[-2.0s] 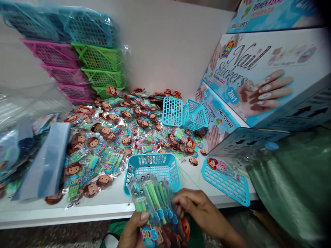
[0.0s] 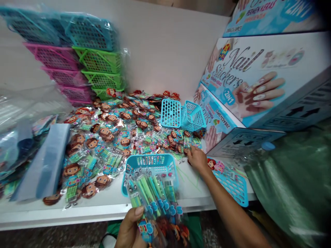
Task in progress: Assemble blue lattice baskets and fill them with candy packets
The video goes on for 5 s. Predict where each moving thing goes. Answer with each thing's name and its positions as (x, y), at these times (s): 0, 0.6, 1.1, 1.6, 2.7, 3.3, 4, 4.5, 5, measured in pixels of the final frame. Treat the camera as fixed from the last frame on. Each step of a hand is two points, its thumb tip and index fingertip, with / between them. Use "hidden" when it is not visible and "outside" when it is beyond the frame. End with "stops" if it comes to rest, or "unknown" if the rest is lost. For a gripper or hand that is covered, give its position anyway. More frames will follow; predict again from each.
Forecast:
bunch of green candy packets: (157, 210) (154, 207) (153, 204) (152, 205) (151, 209) (151, 207) (152, 205) (152, 202) (154, 205)
left hand: (146, 208)/(149, 208) (144, 208)/(154, 198) (142, 206)/(152, 198) (145, 207)/(152, 207) (141, 212)/(151, 212) (142, 208)/(145, 210) (143, 206)/(144, 207) (141, 206)/(142, 207) (142, 209)/(141, 211)
right hand: (188, 151)/(189, 147) (181, 169)/(171, 171) (191, 146)/(190, 147) (174, 198)/(172, 207) (177, 190)/(175, 202) (193, 165)/(191, 160) (190, 159)/(189, 159) (197, 150)/(198, 152) (198, 150)/(196, 151)

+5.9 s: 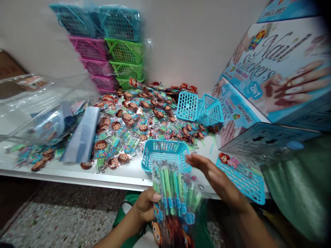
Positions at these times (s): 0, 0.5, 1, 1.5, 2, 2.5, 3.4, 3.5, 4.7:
bunch of green candy packets: (175, 205) (179, 217) (182, 221) (172, 199) (181, 164) (167, 157) (162, 158) (163, 158) (163, 162)
left hand: (164, 198)/(179, 189) (167, 208)/(180, 185) (171, 220)/(184, 185) (169, 198)/(172, 174) (176, 175)/(166, 140) (159, 160)/(162, 146) (152, 162)/(160, 147) (155, 161)/(161, 147) (149, 161)/(156, 146)
right hand: (201, 169)/(187, 157) (178, 171)/(171, 183) (176, 169)/(168, 177) unknown

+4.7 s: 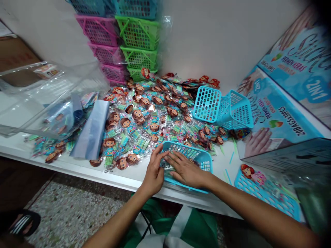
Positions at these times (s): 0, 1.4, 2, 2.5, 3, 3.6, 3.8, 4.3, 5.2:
bunch of green candy packets: (176, 169) (165, 165) stops
blue lattice basket: (186, 166) (162, 161) stops
bunch of green candy packets: hidden (213, 152) (214, 193) (212, 214) (208, 204) (215, 204) (213, 203) (225, 216) (211, 207)
left hand: (160, 168)/(170, 152) (205, 175)/(213, 182) (217, 186)/(213, 184) (215, 199)/(218, 201) (210, 192)/(211, 192) (198, 173)/(215, 185) (213, 188)/(213, 189) (214, 187)/(219, 196) (213, 189)/(215, 193)
right hand: (170, 174)/(164, 158) (216, 179)/(208, 167) (224, 165)/(216, 168) (217, 168)/(206, 165) (233, 159)/(223, 156) (227, 219)/(216, 213) (220, 225)/(212, 217) (229, 232)/(216, 217) (231, 152)/(227, 148)

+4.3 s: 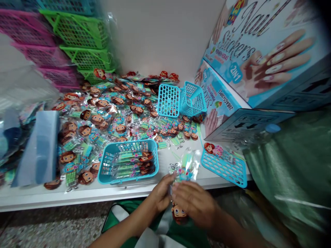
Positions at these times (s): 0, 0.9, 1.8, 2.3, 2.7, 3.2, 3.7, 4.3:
bunch of green candy packets: (180, 193) (174, 189) (174, 186) (177, 185) (176, 187) (175, 188) (174, 189) (171, 191)
left hand: (178, 171)/(183, 177) (178, 173)/(180, 176) (176, 171)/(176, 171) (178, 170)/(179, 166) (177, 172)/(178, 166) (176, 172)/(178, 170) (175, 173)/(176, 170) (175, 178)/(177, 172)
right hand: (183, 205)/(173, 197) (191, 136)/(190, 134) (169, 127)/(173, 119) (187, 142)/(186, 141) (186, 156)/(188, 150) (188, 164)/(185, 171) (187, 151)/(187, 152) (177, 145)/(177, 149)

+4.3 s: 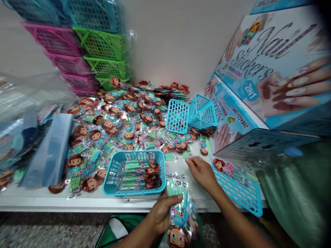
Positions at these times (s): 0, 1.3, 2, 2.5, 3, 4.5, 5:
left hand: (183, 197)/(185, 190) (184, 198)/(185, 190) (183, 197)/(184, 188) (182, 192)/(184, 189) (184, 197)/(184, 192) (184, 206)/(184, 194) (188, 205)/(188, 193)
right hand: (186, 160)/(185, 163) (185, 148)/(184, 146) (186, 159)/(187, 153) (193, 173)/(191, 169) (189, 158)/(191, 159) (180, 149)/(179, 145) (182, 153)/(181, 156)

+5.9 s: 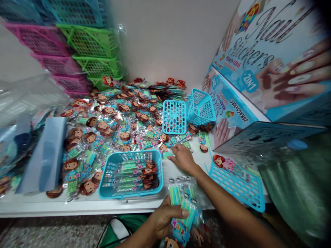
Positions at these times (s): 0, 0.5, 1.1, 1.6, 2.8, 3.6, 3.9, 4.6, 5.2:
bunch of green candy packets: (183, 215) (182, 219) (178, 221) (178, 217) (181, 215) (187, 224) (188, 217) (178, 217) (184, 223)
left hand: (187, 214)/(188, 198) (186, 221)/(191, 203) (183, 220)/(185, 206) (181, 214)/(184, 203) (184, 211)/(188, 192) (190, 236)/(196, 204) (191, 234)/(190, 192) (177, 214)/(183, 196) (183, 230)/(194, 207)
right hand: (171, 155)/(171, 149) (209, 183)/(206, 181) (188, 178)/(188, 178) (204, 151)/(205, 148) (189, 151)/(191, 150) (200, 180)/(194, 181) (186, 186)/(181, 187) (198, 151)/(194, 144) (191, 148)/(193, 146)

